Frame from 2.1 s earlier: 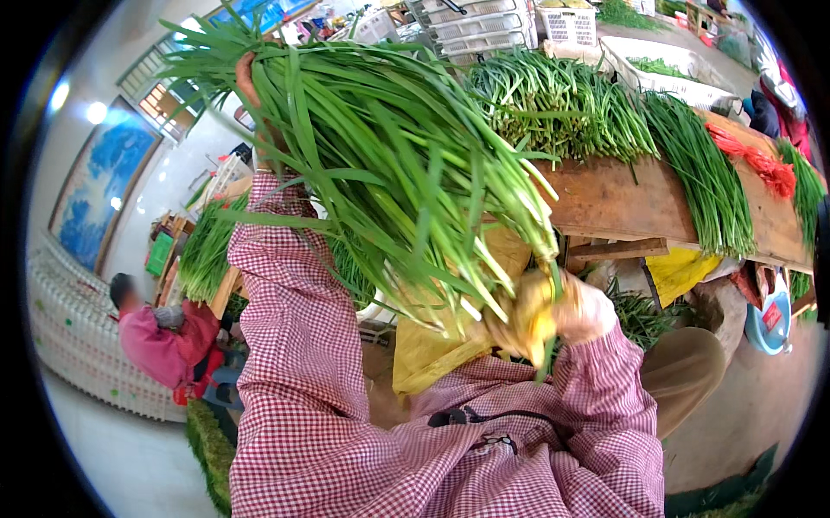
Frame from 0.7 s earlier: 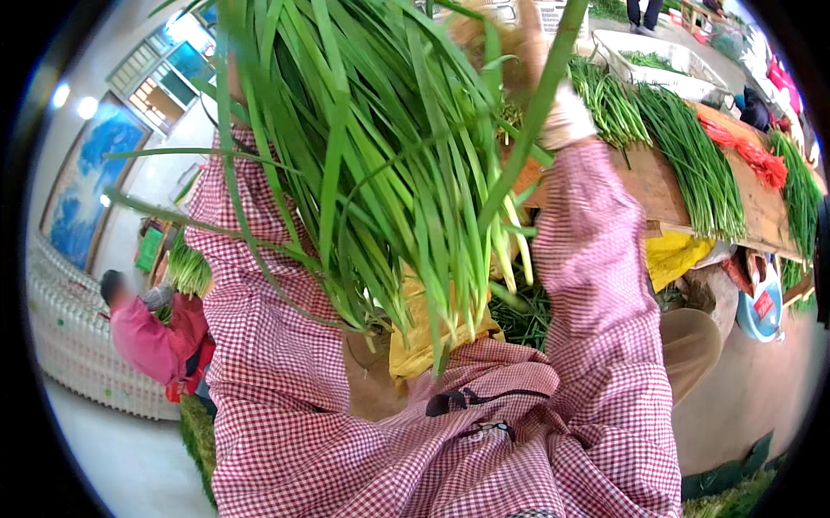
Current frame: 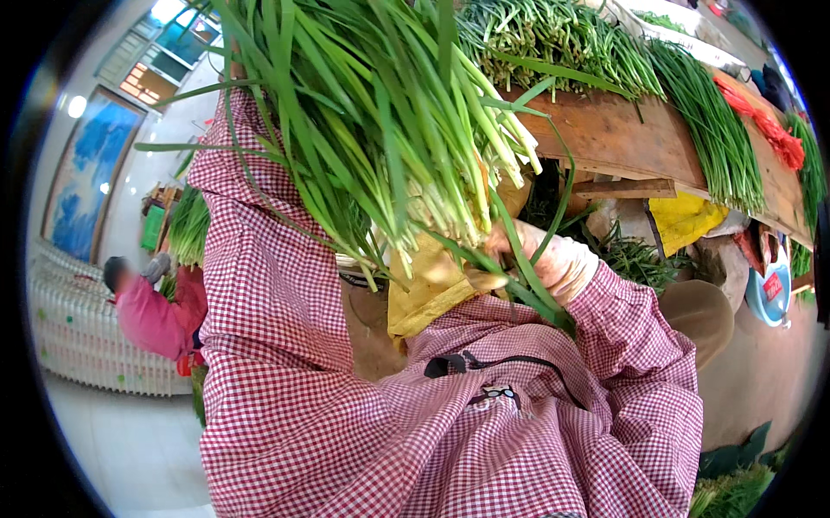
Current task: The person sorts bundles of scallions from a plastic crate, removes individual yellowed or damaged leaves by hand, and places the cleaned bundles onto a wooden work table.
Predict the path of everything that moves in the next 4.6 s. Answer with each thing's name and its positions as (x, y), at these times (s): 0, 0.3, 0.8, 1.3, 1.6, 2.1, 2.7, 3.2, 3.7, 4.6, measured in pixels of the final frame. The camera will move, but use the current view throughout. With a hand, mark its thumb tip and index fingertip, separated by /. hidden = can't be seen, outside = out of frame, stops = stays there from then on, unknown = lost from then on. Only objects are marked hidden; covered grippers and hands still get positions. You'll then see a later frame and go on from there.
large bundle of scallions: (376, 110) (347, 60) (349, 39) (410, 25) (402, 16) (392, 29) (320, 152) (335, 129) (354, 48) (631, 14)
left hand: (205, 57)/(221, 44) (171, 38)/(189, 23) outside outside outside outside outside (206, 35)/(218, 20) outside outside
right hand: (485, 222)/(448, 235) (581, 292)/(566, 312) (556, 66)/(560, 39) (547, 264)/(541, 253) (515, 178)/(522, 137) (527, 272)/(527, 259) (504, 53)/(458, 56) (487, 213)/(433, 245) (597, 209)/(589, 187) (681, 32)/(672, 35)

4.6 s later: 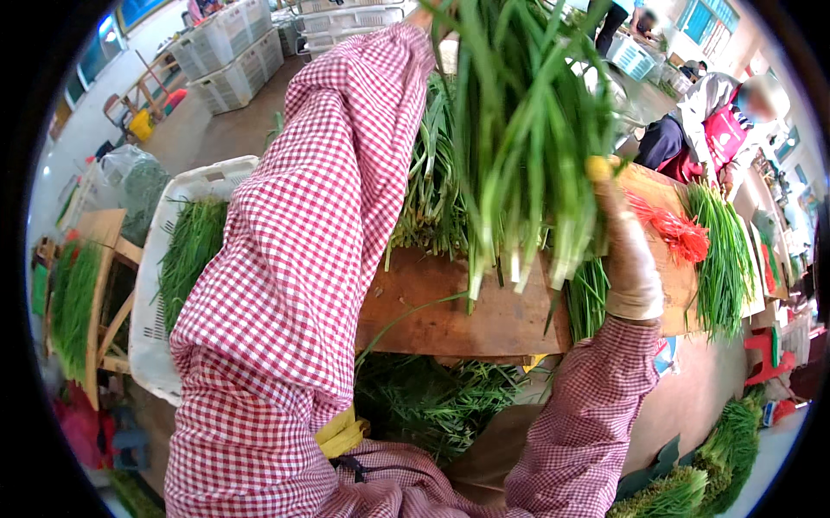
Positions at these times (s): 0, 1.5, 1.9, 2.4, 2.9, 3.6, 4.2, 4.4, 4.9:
large bundle of scallions: (525, 117) (491, 158) (470, 157) (497, 157) (505, 148) (515, 177) (491, 149) (490, 158) (508, 181)
left hand: outside (520, 180)/(518, 172) (540, 158)/(540, 133) (416, 153)/(422, 115) (423, 178)/(437, 173) (379, 271)/(412, 260) (379, 419)/(392, 415) (383, 418)/(397, 412) (370, 416)/(384, 408)
right hand: (599, 172)/(577, 155) (589, 279)/(625, 249) (564, 231)/(593, 198) (516, 196)/(544, 173) (503, 194)/(519, 174) (564, 202)/(565, 199) (507, 192)/(531, 180) (514, 197)/(526, 181) (544, 242)/(554, 235)

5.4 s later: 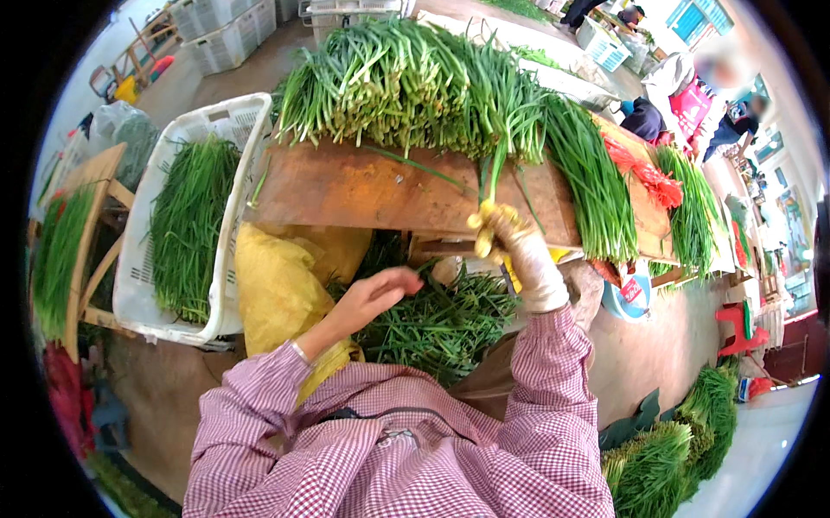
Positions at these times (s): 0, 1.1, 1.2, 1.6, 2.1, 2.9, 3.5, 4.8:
small bunch of a few scallions: (495, 166) (322, 280) (323, 281) (330, 282) (306, 280) (232, 293) (264, 304) (296, 315)
left hand: (404, 296)/(416, 277) (345, 283)/(354, 276) (349, 283)/(357, 276) (349, 282)/(355, 278) (333, 284)/(336, 281) (238, 281)/(247, 274) (275, 305)/(284, 292) (307, 306)/(327, 296)
right hand: (495, 209)/(475, 224) (474, 216)/(475, 214) (477, 223)/(476, 220) (407, 318)/(400, 301) (388, 238)/(383, 240) (499, 311)/(507, 300) (398, 359)/(413, 370) (355, 194)/(343, 221)

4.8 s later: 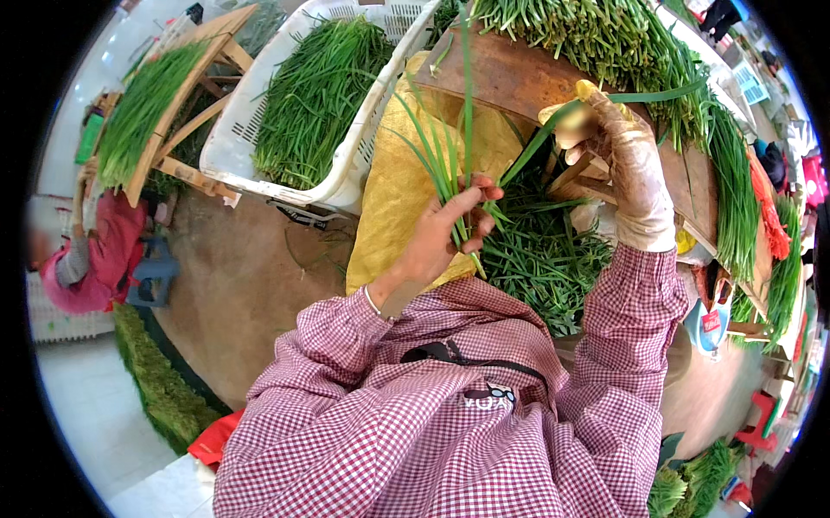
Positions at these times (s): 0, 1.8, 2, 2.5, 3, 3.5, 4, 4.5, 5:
small bunch of a few scallions: (450, 194) (434, 131) (455, 141) (459, 145) (450, 143) (480, 145) (462, 129) (476, 158) (695, 139)
left hand: (471, 188)/(491, 187) (473, 137)/(480, 133) (497, 148)/(504, 147) (472, 144)/(498, 151) (477, 163)/(494, 159) (496, 190)/(499, 184) (460, 166)/(465, 162) (517, 211)/(519, 201) (707, 28)/(711, 37)
right hand: (596, 87)/(563, 110) (592, 241)/(602, 222) (555, 193)/(569, 162) (490, 227)/(501, 217) (492, 218)/(497, 212) (520, 209)/(513, 212) (585, 207)/(573, 207) (527, 244)/(514, 242) (676, 282)/(681, 275)

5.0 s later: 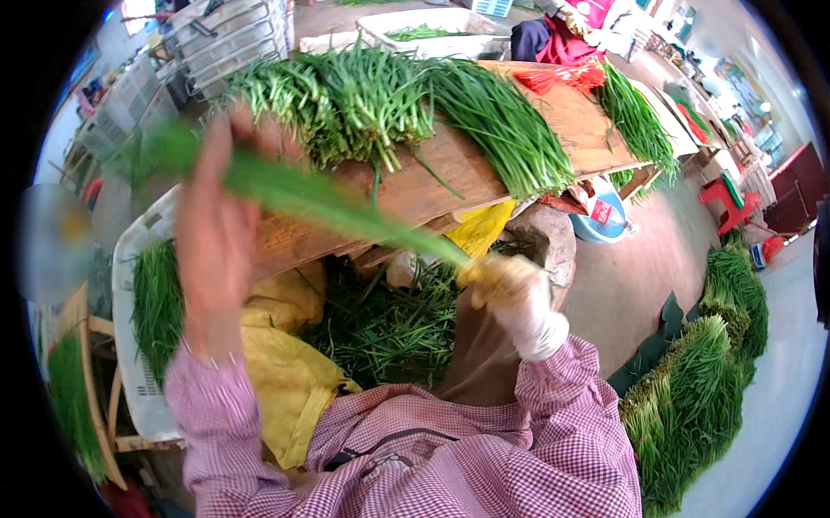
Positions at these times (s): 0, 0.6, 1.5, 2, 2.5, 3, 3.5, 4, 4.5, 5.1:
small bunch of a few scallions: (318, 201) (511, 135) hidden hidden hidden hidden hidden hidden hidden hidden
left hand: (200, 137)/(234, 112) (502, 190)/(496, 157) (162, 374)/(157, 363) (173, 292)/(146, 294) (187, 295)/(162, 295) (159, 305)/(154, 316) (168, 314)/(160, 324) (181, 317)/(168, 319) (196, 342)/(174, 330) (147, 256)/(158, 255)
right hand: (471, 277)/(467, 270) (538, 174)/(546, 181) (306, 302)/(307, 302) (292, 225)/(307, 238) (326, 230)/(335, 241) (291, 228)/(306, 245) (249, 246)/(264, 259) (153, 225)/(169, 224) (174, 232)/(169, 249) (174, 231)/(172, 246)

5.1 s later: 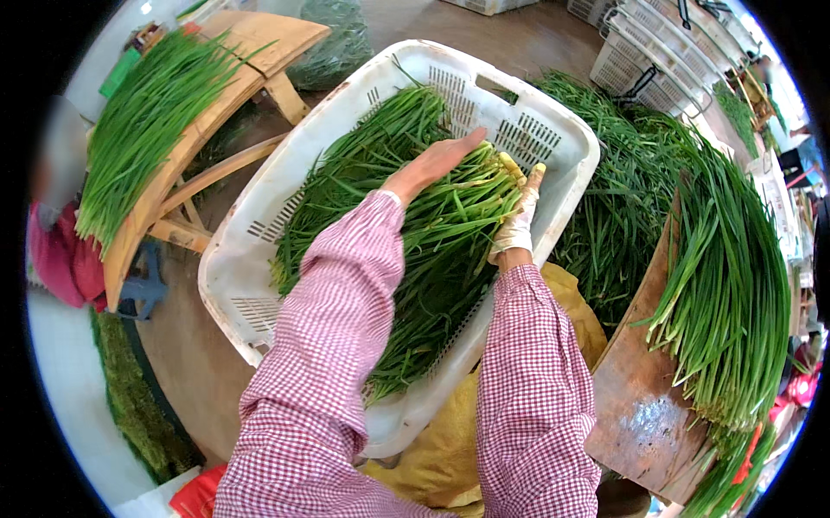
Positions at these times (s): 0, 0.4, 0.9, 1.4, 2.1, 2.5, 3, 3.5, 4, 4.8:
thick bundle of untrimmed scallions: (434, 207) (416, 207) (425, 211) (430, 213) (409, 224) (409, 229) (361, 253) outside (461, 479) (449, 429)
left hand: (482, 140)/(476, 140) (489, 268)/(477, 181) (470, 132)/(466, 113) (466, 144)/(473, 149) (462, 285)/(435, 207) (439, 258)/(389, 194) (405, 259)/(347, 204) unknown
right hand: (542, 169)/(505, 160) (531, 162)/(494, 153) (531, 162)/(487, 156) (523, 161)/(489, 154) (486, 163)/(444, 175) (432, 171)/(411, 185) (384, 209)/(392, 177) unknown

